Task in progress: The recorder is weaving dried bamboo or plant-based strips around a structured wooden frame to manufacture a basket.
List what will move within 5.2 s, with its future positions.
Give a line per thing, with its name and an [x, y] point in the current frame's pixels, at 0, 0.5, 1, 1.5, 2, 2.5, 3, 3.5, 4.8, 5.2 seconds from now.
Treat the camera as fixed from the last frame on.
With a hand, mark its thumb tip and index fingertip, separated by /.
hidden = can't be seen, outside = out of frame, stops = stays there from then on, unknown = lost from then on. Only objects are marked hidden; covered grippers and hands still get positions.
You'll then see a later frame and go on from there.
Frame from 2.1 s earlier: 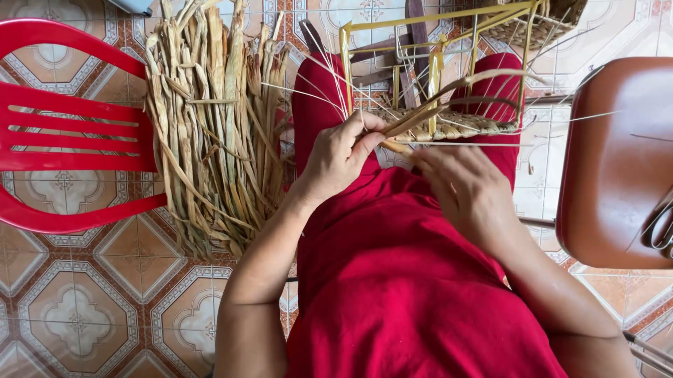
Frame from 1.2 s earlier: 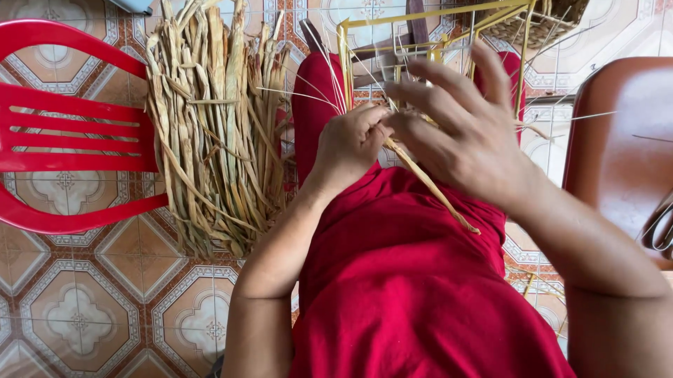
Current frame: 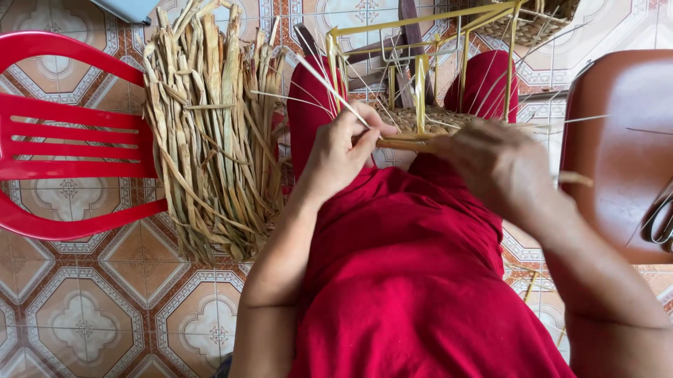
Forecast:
short dried plant strip: [421, 142] [441, 137] [430, 130] [431, 134] [479, 132] [461, 152] [426, 143] [428, 140] [429, 139] [454, 153]
thin dried plant strip: [405, 136] [419, 161] [431, 183] [432, 179] [417, 154] [466, 99] [473, 85] [465, 70] [421, 101] [430, 94]
left hand: [376, 128]/[374, 120] [393, 132]/[390, 130] [406, 129]/[402, 126] [381, 135]/[376, 120] [404, 123]/[398, 121] [422, 125]/[411, 131] [418, 120]/[406, 127] [406, 108]/[402, 115] [398, 119]/[394, 127] [414, 120]/[407, 131]
right hand: [446, 153]/[438, 143] [399, 142]/[401, 112] [433, 140]/[435, 121] [448, 135]/[475, 130] [422, 172]/[434, 158] [480, 142]/[495, 136] [440, 130]/[440, 123] [433, 114]/[429, 90] [442, 106]/[447, 101] [440, 117]/[440, 116]

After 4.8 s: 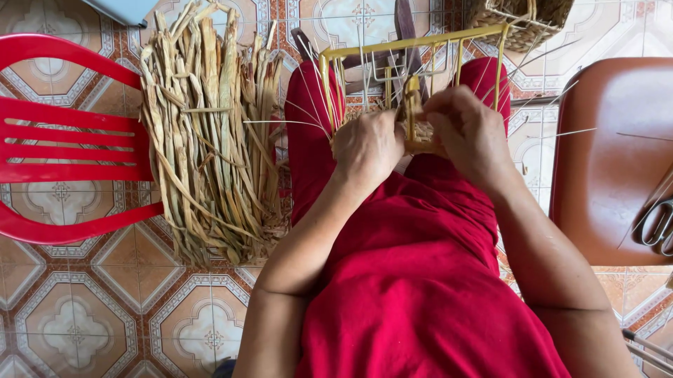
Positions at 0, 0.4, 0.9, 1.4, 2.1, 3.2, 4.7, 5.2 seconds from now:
short dried plant strip: [421, 142] [446, 155] [427, 148] [436, 164] stops
thin dried plant strip: [412, 105] [421, 99] [420, 101] [434, 113] [454, 120] [531, 126] stops
long wide dried plant strip: hidden hidden hidden hidden hidden hidden [323, 153] [426, 166]
left hand: [391, 123]/[387, 131] [405, 124]/[399, 135] [401, 150]/[407, 129] [358, 129]/[354, 118] [346, 139]/[339, 138] [215, 143]/[216, 145] [273, 194]/[277, 170] [394, 199]/[397, 178]
right hand: [432, 110]/[437, 105] [431, 121]/[431, 119] [443, 129]/[439, 111] [450, 141]/[453, 138] [471, 157]/[472, 139] [608, 162]/[587, 162] [369, 132]/[356, 86] unknown

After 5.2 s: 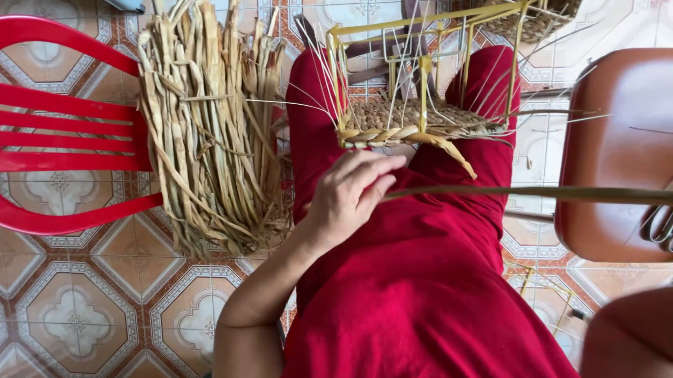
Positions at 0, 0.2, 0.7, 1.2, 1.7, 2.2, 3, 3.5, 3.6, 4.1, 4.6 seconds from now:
yellow basket frame with woven base: [426, 84] [423, 81] [420, 84] [408, 85] [407, 86] [406, 86] [410, 88] [410, 92] stops
short dried plant strip: [450, 150] [473, 153] [446, 186] [448, 188] [443, 174] [442, 172] [436, 165] [524, 145] [463, 164] [464, 221] [501, 161]
thin dried plant strip: [547, 112] [547, 112] [547, 112] [547, 112] [502, 118] [518, 77] hidden hidden hidden hidden hidden
long wide dried plant strip: [437, 151] [485, 157] [618, 175] [602, 147] [600, 141] [604, 145] [583, 133] [622, 192] [616, 192] [618, 219] [493, 188]
left hand: [401, 186]/[406, 164] [426, 157]/[436, 134] [408, 149]/[420, 142] [409, 120]/[407, 116] [402, 120]/[407, 113] [406, 143]/[406, 129] [413, 148]/[439, 130] [427, 135]/[429, 133] [427, 142]/[430, 138] [427, 151]/[431, 145] [431, 149]/[432, 140]

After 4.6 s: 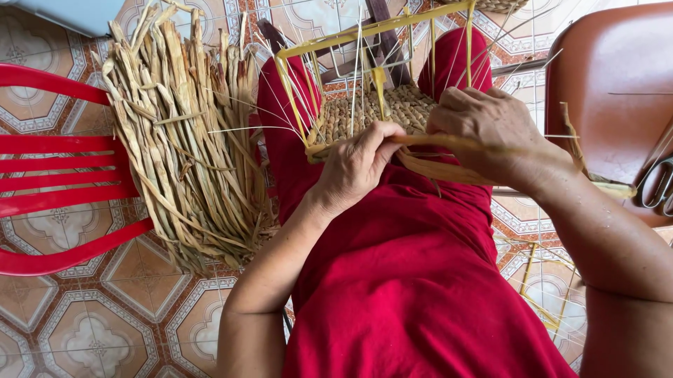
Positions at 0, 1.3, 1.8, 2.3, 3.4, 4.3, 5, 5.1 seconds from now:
short dried plant strip: [473, 145] [433, 119] [468, 128] [446, 152] [453, 162] [469, 172] [429, 148] [428, 141]
long wide dried plant strip: [463, 174] [469, 193] [429, 164] [599, 107] [515, 50] [585, 129] [538, 126] [543, 124]
left hand: [398, 142]/[396, 134] [410, 122]/[414, 117] [401, 119]/[402, 113] [418, 136]/[422, 128] [410, 115]/[409, 106] [422, 127]/[418, 107] [428, 113]/[426, 108] [431, 113]/[428, 107]
right hand: [436, 138]/[431, 131] [445, 139]/[452, 121] [437, 169]/[448, 152] [450, 120]/[438, 113] [494, 105]/[483, 106] [448, 128]/[448, 118] [430, 165]/[420, 161] [443, 166]/[439, 155]

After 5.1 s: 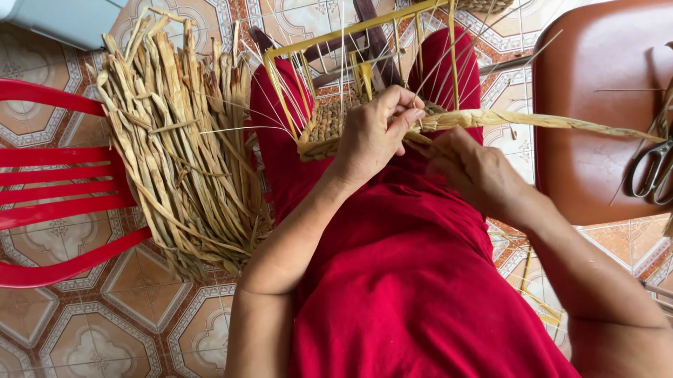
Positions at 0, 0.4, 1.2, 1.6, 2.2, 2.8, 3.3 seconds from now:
yellow basket frame with woven base: [365, 84] [370, 84] [360, 94] [364, 97] [364, 89] [376, 88] [390, 73]
short dried plant strip: [419, 141] [448, 130] [481, 114] [481, 106] hidden hidden hidden
long wide dried plant strip: [531, 120] [613, 140] [545, 191] [492, 193] [504, 183] [480, 162] [481, 155]
left hand: [420, 113]/[417, 107] [423, 115]/[429, 113] [428, 120]/[423, 112] [427, 124]/[425, 117] [452, 123]/[450, 117] [441, 102]/[440, 106] [233, 105]/[238, 93]
right hand: [434, 165]/[430, 154] [471, 132]/[456, 123] [456, 160]/[449, 160] [464, 151]/[462, 146] [452, 101]/[461, 83] [465, 122]/[486, 106] [503, 112]/[504, 107]

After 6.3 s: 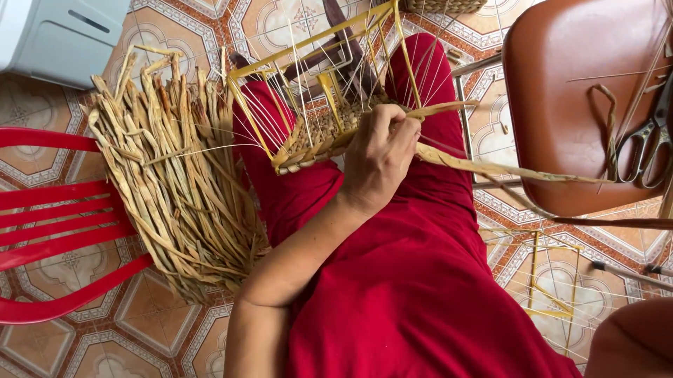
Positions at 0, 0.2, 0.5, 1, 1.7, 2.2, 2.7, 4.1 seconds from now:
long wide dried plant strip: [500, 169] [495, 171] [490, 165] [461, 166] [537, 171] [409, 154] [533, 116] [409, 73]
long brownish dried plant strip: hidden [548, 216] [542, 211] [447, 98] [482, 199] [467, 129] [553, 141] [438, 143]
left hand: [418, 129]/[413, 126] [414, 138]/[411, 131] [410, 131]/[409, 125] [396, 130]/[392, 123] [390, 144]/[390, 149] [395, 122]/[394, 115] [406, 136]/[409, 124] [413, 118]/[407, 97]

